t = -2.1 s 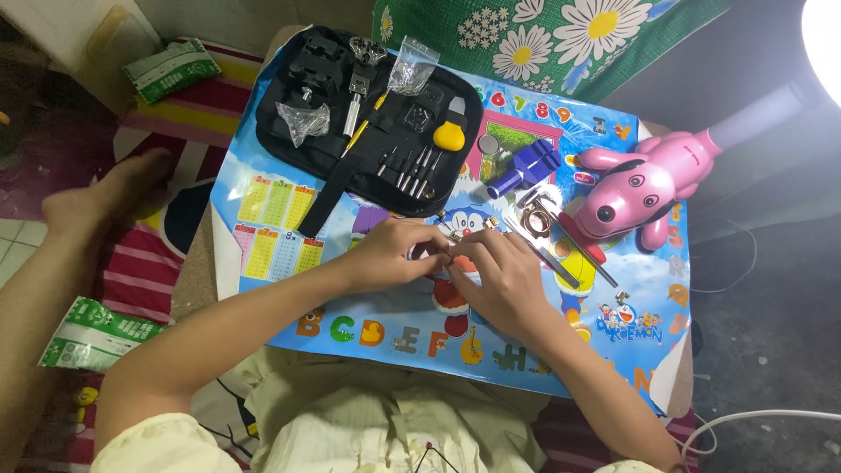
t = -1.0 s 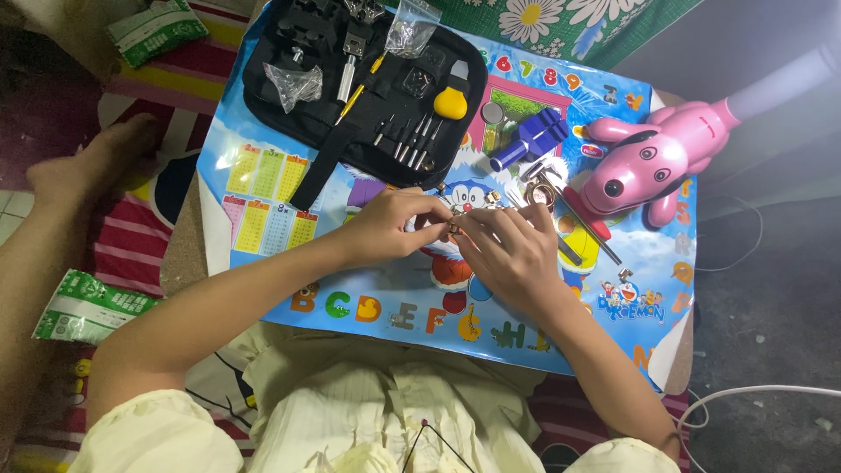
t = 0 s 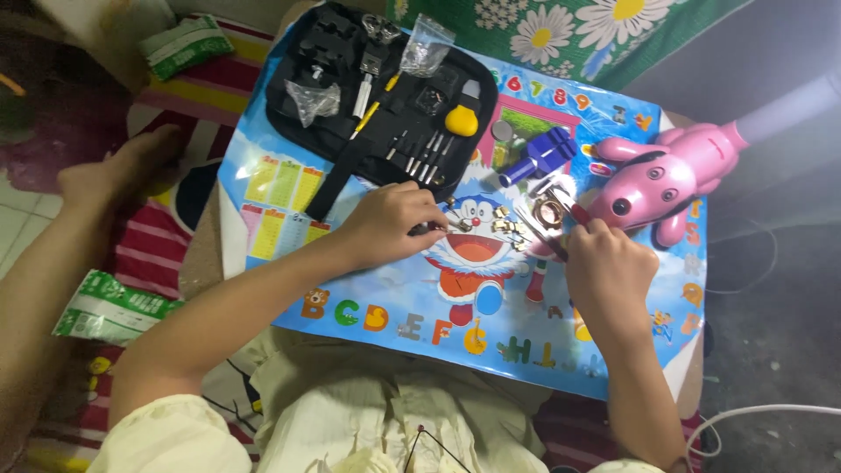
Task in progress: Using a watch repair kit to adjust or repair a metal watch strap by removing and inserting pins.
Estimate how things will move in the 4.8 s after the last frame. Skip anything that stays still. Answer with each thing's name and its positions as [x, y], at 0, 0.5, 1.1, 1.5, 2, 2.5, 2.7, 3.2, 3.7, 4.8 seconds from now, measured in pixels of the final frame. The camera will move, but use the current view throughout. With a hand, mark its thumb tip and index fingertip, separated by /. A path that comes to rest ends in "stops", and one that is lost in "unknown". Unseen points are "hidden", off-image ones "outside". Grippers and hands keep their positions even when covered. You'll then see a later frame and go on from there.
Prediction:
small metal hammer: [573, 217] [573, 217] [547, 247] [568, 231] [463, 289] [450, 285] [447, 276] [448, 268] [449, 268] [458, 263]
left hand: [440, 234]/[441, 229] [440, 241]/[440, 235] [443, 242]/[443, 237] [448, 240]/[448, 233] [442, 243]/[440, 237] [437, 241]/[435, 241] [437, 241]/[436, 241] [438, 248]/[437, 238] [436, 252]/[435, 240] [432, 199]/[435, 202]
right hand: [578, 248]/[583, 250] [586, 247]/[589, 250] [569, 247]/[597, 261] [602, 234]/[603, 226] [513, 273]/[503, 251] [508, 279]/[490, 264] [507, 273]/[489, 257] [501, 280]/[489, 259] [504, 282]/[490, 261] [517, 261]/[509, 247]

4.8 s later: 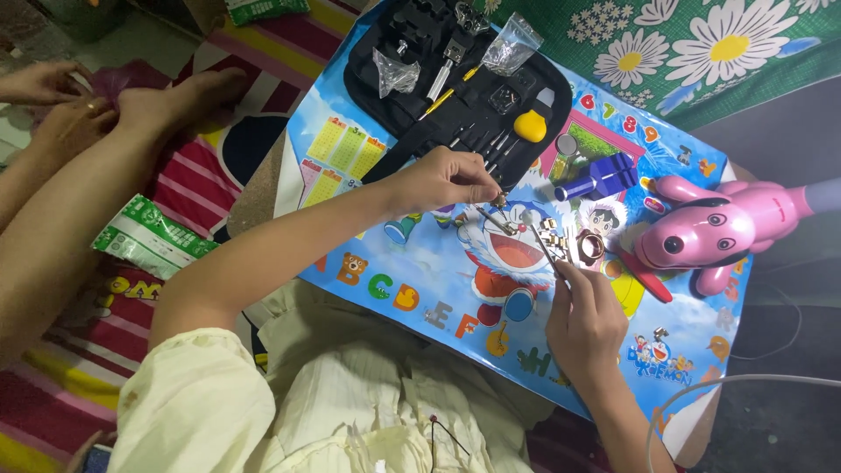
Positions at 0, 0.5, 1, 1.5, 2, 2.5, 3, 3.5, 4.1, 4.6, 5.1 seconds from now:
small metal hammer: [548, 258] [540, 260] [540, 257] [536, 260] [551, 255] [548, 259] [525, 293] [541, 300] [534, 287] [526, 284] [559, 252]
left hand: [499, 196]/[499, 199] [495, 196]/[478, 198] [497, 198]/[488, 171] [495, 199]/[498, 183] [498, 209]/[502, 202] [489, 265]/[500, 232] [486, 256]/[487, 246] [484, 261]/[498, 234] [478, 250]/[490, 240] [494, 237]/[494, 236] [487, 254]/[487, 244]
right hand: [565, 275]/[560, 260] [555, 279]/[554, 268] [555, 277]/[556, 267] [551, 277]/[551, 270] [568, 277]/[564, 263] [566, 280]/[556, 259] [554, 300]/[543, 286] [547, 298]/[557, 285] [551, 284]/[580, 290] [557, 243]/[575, 263] [496, 257]/[490, 257]

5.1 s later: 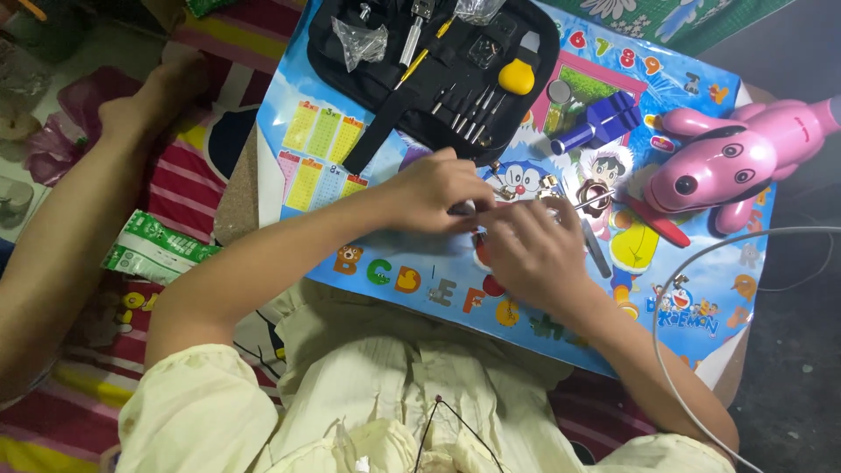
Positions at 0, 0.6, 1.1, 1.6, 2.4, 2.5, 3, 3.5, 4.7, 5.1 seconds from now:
metal watch strap: [497, 197] [496, 198] [482, 182] [500, 190] [504, 188] [505, 192] [506, 188] [499, 195] [506, 204] [496, 206]
left hand: [484, 225]/[483, 214] [486, 201]/[499, 191] [485, 187]/[489, 179] [496, 182]/[502, 171] [495, 190]/[507, 175] [497, 192]/[509, 178] [495, 192]/[509, 182] [497, 199]/[505, 191] [498, 207]/[507, 196] [494, 216]/[498, 208]
right hand: [492, 227]/[486, 228] [513, 202]/[516, 191] [534, 190]/[534, 196] [525, 203]/[520, 195] [515, 208]/[511, 199] [523, 202]/[515, 193] [525, 191]/[523, 182] [497, 211]/[495, 206] [509, 212]/[509, 205] [501, 217]/[501, 212]

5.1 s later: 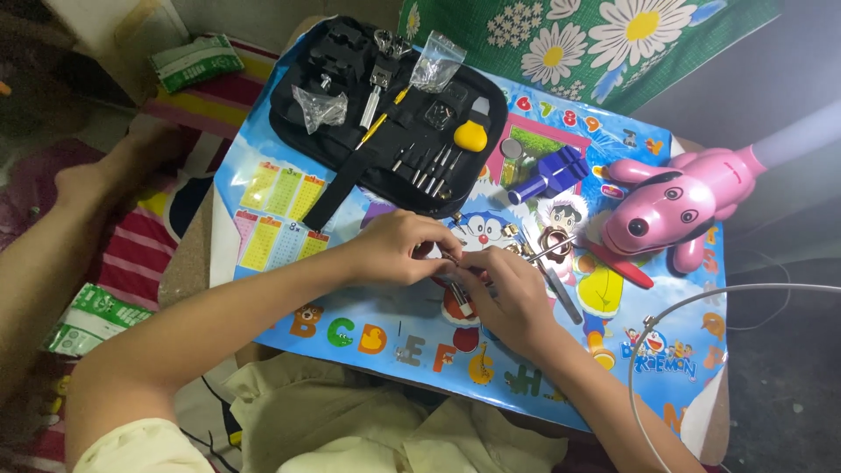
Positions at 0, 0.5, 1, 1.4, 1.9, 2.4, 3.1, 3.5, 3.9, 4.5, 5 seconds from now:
left hand: [453, 270]/[456, 262] [453, 270]/[458, 265] [453, 273]/[457, 269] [447, 268]/[453, 265] [446, 270]/[449, 267] [455, 279]/[449, 258] [460, 266]/[445, 250] [455, 267]/[457, 260] [454, 281]/[457, 264] [456, 280]/[442, 265] [448, 263]/[460, 241]
right hand: [460, 271]/[458, 266] [460, 271]/[456, 265] [459, 274]/[457, 269] [456, 273]/[453, 262] [458, 279]/[451, 263] [457, 284]/[451, 270] [461, 278]/[460, 265] [462, 276]/[460, 266] [468, 274]/[466, 266] [464, 276]/[460, 269] [485, 257]/[476, 242]

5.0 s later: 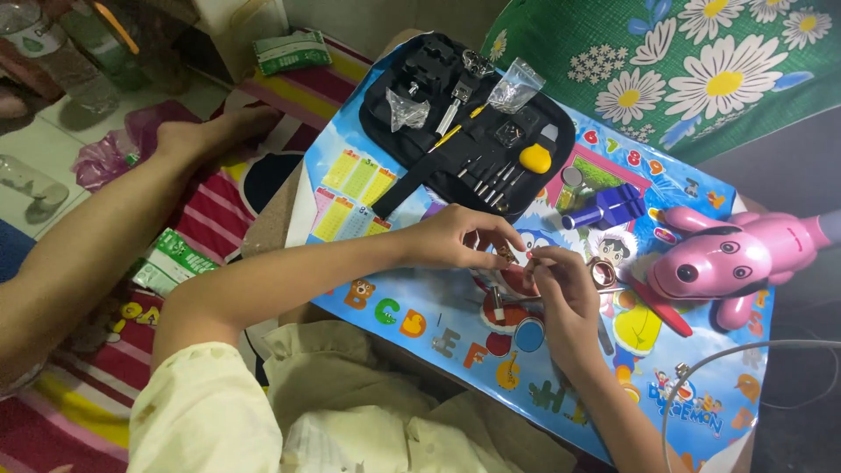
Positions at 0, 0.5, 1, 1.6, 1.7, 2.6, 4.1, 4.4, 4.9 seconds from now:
left hand: [506, 268]/[521, 250] [511, 269]/[524, 250] [511, 260]/[520, 244] [509, 254]/[519, 243] [509, 257]/[520, 244] [509, 256]/[513, 245] [507, 269]/[519, 267] [504, 273]/[516, 271] [504, 269]/[518, 264]
right hand: [542, 269]/[536, 254] [536, 250]/[535, 228] [551, 243]/[539, 231] [527, 252]/[524, 240] [530, 251]/[526, 239] [522, 261]/[520, 249] [516, 273]/[525, 270] [513, 278]/[518, 275] [507, 273]/[515, 273]

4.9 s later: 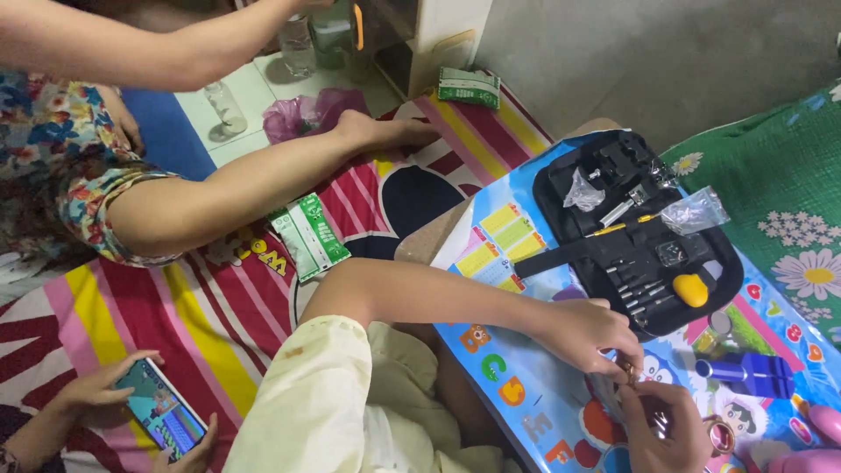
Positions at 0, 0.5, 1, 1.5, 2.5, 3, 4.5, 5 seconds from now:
metal watch strap: [628, 372] [625, 365] [630, 368] [639, 338] [643, 347] [643, 375] stops
left hand: [622, 378]/[635, 379] [622, 377]/[630, 373] [621, 374]/[629, 372] [646, 343]/[654, 338] [646, 350]/[649, 349] [644, 373]/[645, 368] [633, 377]/[637, 375] [635, 378]/[637, 377]
right hand: [625, 384]/[635, 389] [630, 387]/[639, 387] [627, 383]/[638, 382] [595, 398]/[605, 383] [603, 398]/[590, 396] [699, 399]/[678, 389] [656, 381]/[649, 374] [663, 382]/[648, 371]

